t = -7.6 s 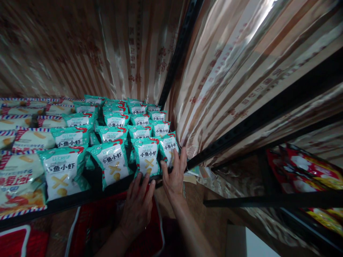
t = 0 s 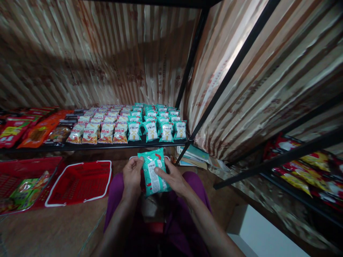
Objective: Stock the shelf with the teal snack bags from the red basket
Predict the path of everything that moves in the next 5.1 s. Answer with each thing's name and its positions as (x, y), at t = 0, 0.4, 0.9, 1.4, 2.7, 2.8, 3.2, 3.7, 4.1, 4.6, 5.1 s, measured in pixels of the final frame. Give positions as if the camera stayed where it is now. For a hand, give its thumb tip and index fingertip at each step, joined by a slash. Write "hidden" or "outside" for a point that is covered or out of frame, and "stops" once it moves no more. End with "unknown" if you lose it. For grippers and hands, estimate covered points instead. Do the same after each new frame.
teal snack bag: (154, 172) (153, 172) (158, 163) (150, 160) (147, 160) (147, 159) (150, 157) (152, 162) (150, 168) (146, 167) (150, 164)
left hand: (144, 158)/(142, 162) (142, 158)/(141, 162) (153, 170)/(153, 166) (146, 166)/(145, 164) (145, 167)/(144, 158) (144, 166)/(144, 158) (144, 169)/(148, 160) (139, 162)/(137, 157) (140, 156)/(141, 155) (136, 154)/(134, 156) (138, 158)/(138, 156)
right hand: (155, 168)/(154, 159) (154, 170)/(154, 161) (159, 159)/(160, 154) (157, 167)/(160, 154) (155, 169)/(152, 159) (153, 171)/(152, 158) (150, 173)/(154, 158) (161, 173)/(157, 165) (160, 178)/(156, 171) (157, 177)/(156, 169) (161, 173)/(160, 170)

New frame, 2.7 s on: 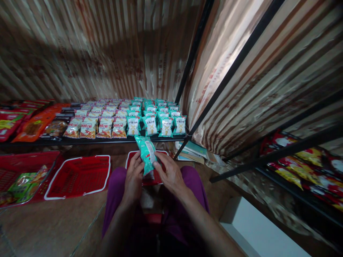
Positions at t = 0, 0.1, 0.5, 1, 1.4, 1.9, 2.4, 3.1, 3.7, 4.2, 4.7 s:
teal snack bag: (147, 154) (147, 154) (151, 152) (152, 156) (150, 162) (146, 162) (150, 159) (155, 158) (159, 165) stops
left hand: (145, 162)/(144, 153) (144, 161)/(144, 152) (144, 163)/(148, 155) (139, 156)/(137, 152) (141, 150)/(141, 150) (136, 149)/(134, 151) (139, 153)/(138, 150) (150, 168)/(146, 159) (153, 172)/(149, 162) (155, 175)/(154, 167) (157, 176)/(156, 170)
right hand: (155, 163)/(152, 154) (153, 166)/(153, 152) (150, 167)/(154, 152) (161, 167)/(157, 160) (160, 172)/(156, 166) (158, 172)/(156, 163) (161, 167)/(160, 164) (168, 155)/(171, 146) (167, 149)/(167, 149) (168, 146)/(170, 148) (169, 149)/(171, 150)

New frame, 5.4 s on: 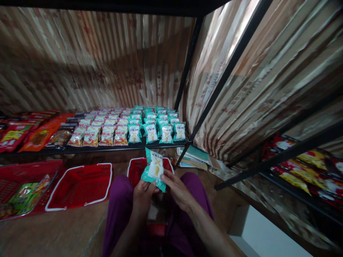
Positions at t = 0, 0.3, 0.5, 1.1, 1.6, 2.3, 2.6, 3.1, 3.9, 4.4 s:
teal snack bag: (155, 170) (161, 170) (161, 167) (152, 150) (139, 135) (138, 137) stops
right hand: (161, 176)/(158, 171) (165, 181)/(162, 173) (164, 177)/(162, 170) (155, 158)/(156, 152) (143, 143)/(143, 136) (143, 146)/(141, 138) (143, 146)/(141, 139) (145, 146)/(142, 139) stops

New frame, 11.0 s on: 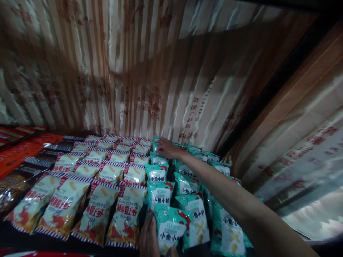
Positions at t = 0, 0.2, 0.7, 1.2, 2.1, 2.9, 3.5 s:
teal snack bag: hidden (171, 229) (169, 231) (168, 229) (162, 225) (162, 230) (160, 227)
right hand: (157, 154)/(157, 155) (157, 154)/(157, 155) (154, 166)/(153, 167) (158, 163)/(159, 168) (154, 179)/(155, 184) (186, 207)/(175, 199) (200, 222)/(196, 207)

